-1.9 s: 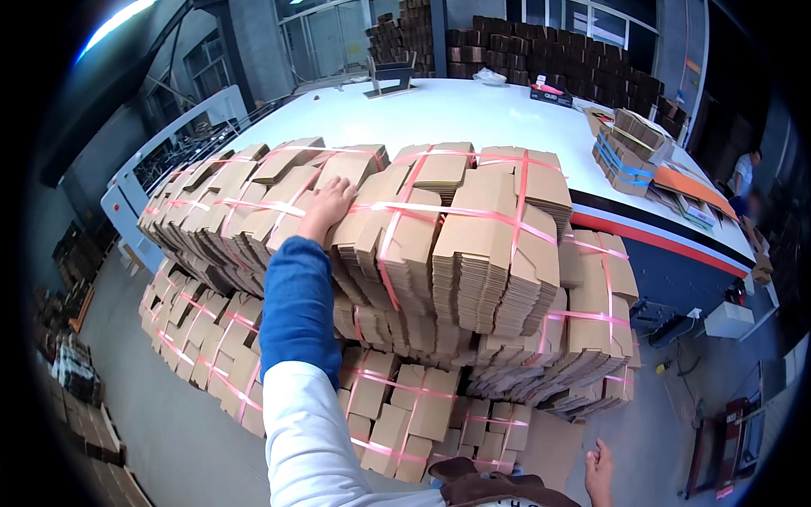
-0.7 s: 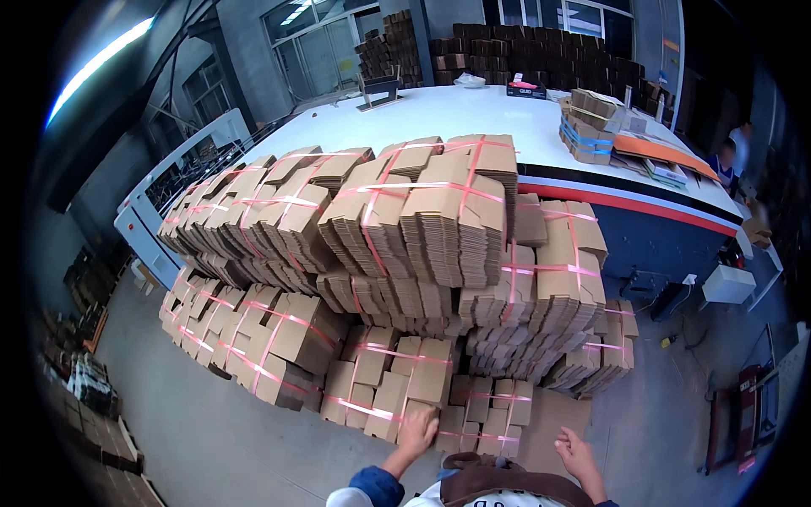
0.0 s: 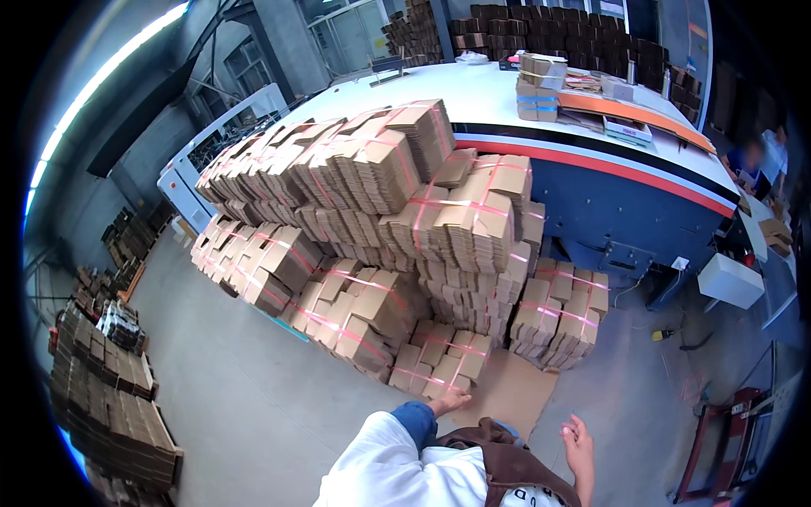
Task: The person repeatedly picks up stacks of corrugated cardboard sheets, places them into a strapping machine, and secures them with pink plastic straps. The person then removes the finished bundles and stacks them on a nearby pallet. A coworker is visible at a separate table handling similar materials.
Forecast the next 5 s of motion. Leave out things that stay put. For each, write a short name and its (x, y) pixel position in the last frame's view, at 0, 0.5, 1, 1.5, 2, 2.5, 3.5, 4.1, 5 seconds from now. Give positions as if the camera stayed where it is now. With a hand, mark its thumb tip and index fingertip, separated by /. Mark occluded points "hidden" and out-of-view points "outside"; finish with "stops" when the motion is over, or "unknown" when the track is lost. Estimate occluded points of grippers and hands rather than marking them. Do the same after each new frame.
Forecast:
left hand: (470, 396)/(468, 397) (565, 396)/(560, 396) (677, 345)/(673, 346) (705, 312)/(705, 299) (752, 280)/(747, 270) (766, 250)/(759, 246) (784, 243)/(776, 227) (791, 236)/(781, 224) unknown
right hand: (568, 430)/(573, 418) outside (666, 479)/(659, 481) (755, 339)/(753, 342) (781, 342)/(777, 346) unknown

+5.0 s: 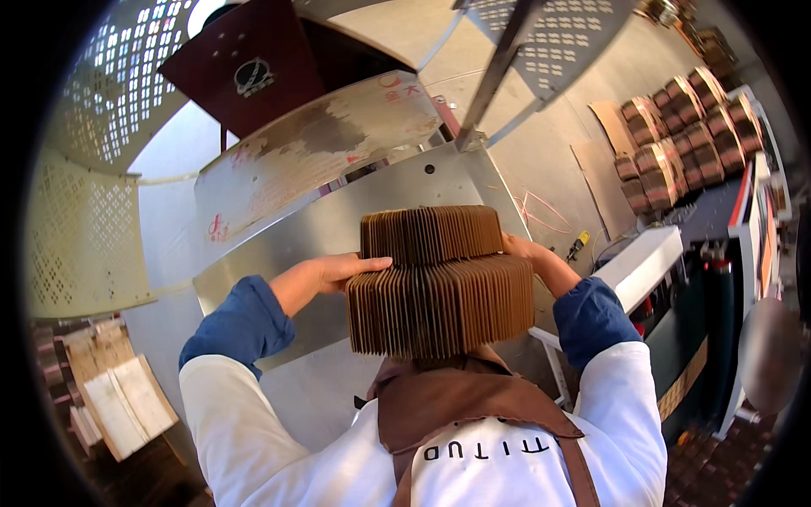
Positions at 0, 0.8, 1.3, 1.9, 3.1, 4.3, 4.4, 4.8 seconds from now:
large stack of folded cardboard blanks: (437, 279) (411, 190) (436, 186) (437, 186) (440, 184) (419, 146) stops
left hand: (389, 258)/(393, 273) (393, 235)/(353, 198) (423, 230)/(382, 206) (426, 232)/(388, 203) (427, 227)/(388, 201) (404, 185)/(369, 166) (407, 182)/(370, 164) (408, 180)/(372, 164)
right hand: (489, 236)/(483, 239) (468, 170)/(465, 172) (491, 165)/(483, 174) (480, 225)/(491, 200) (485, 222)/(500, 194) (464, 181)/(471, 160) stops

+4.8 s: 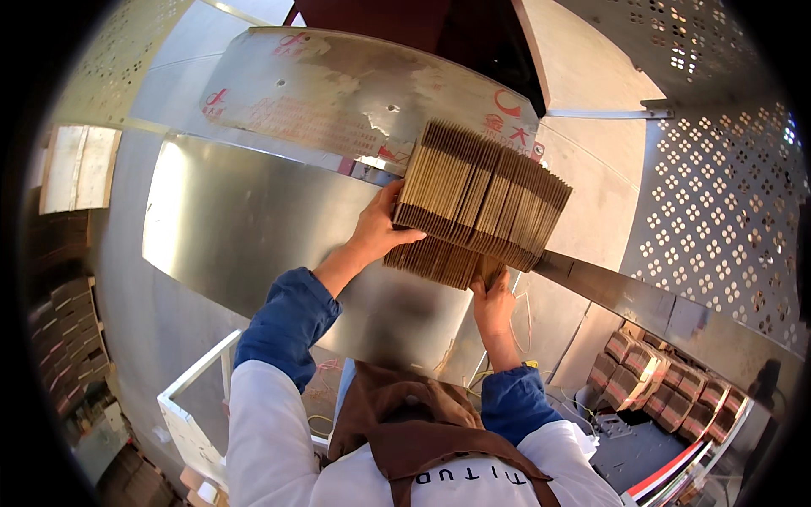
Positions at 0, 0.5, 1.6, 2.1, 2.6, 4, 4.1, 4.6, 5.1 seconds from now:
large stack of folded cardboard blanks: (475, 205) (478, 201) (480, 201) (476, 201) (438, 276) (211, 264) (174, 254) (141, 249) (141, 249)
left hand: (422, 233)/(404, 180) (426, 231)/(407, 179) (431, 232)/(415, 177) (433, 231)/(415, 175) (399, 302)/(374, 243) (220, 283)/(198, 260) (182, 280)/(169, 266) (277, 429)/(283, 428) (316, 479)/(327, 478)
right hand: (476, 279)/(504, 266) (478, 279)/(508, 265) (479, 280)/(501, 269) (477, 278)/(504, 266) (461, 325)/(481, 311) (260, 231)/(295, 206) (214, 206)/(245, 183) (228, 200)/(244, 206) (194, 395)/(199, 386)

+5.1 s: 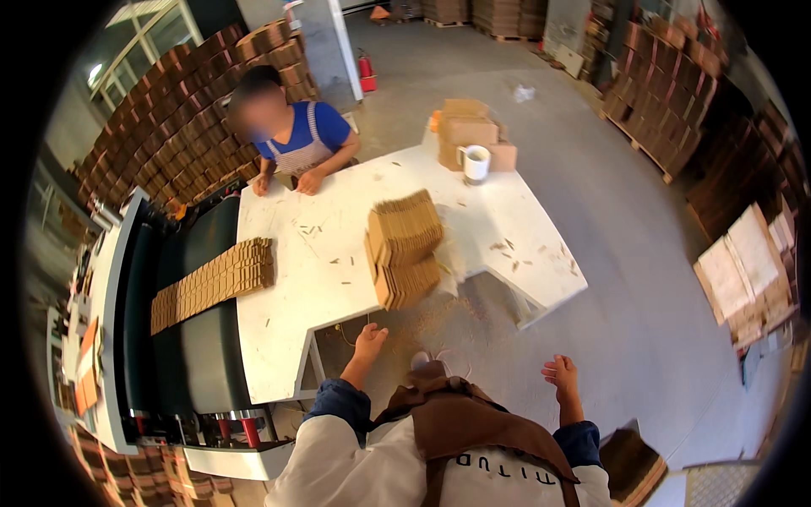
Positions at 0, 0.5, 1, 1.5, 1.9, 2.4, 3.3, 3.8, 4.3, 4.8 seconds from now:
small stack of folded cardboard blanks: (404, 248) (407, 246) (389, 246) (346, 224) (343, 232) (343, 231) (343, 231) (343, 232) (342, 231) (335, 233)
left hand: (384, 331)/(373, 325) (389, 254)/(371, 249) (389, 243)/(368, 243) (351, 214)/(335, 215) (351, 222)/(338, 222) (351, 222)/(338, 223) (352, 220)/(340, 222) (352, 221)/(339, 221) (349, 221)/(336, 220) (343, 221)/(332, 221)
right hand: (555, 356)/(551, 357) (453, 222)/(450, 232) (407, 235)/(407, 232) (370, 207)/(376, 205) (368, 215)/(377, 219) (372, 219)/(378, 223) (377, 213)/(384, 221) (379, 215)/(384, 224) (377, 215)/(385, 223) (372, 215)/(379, 224)

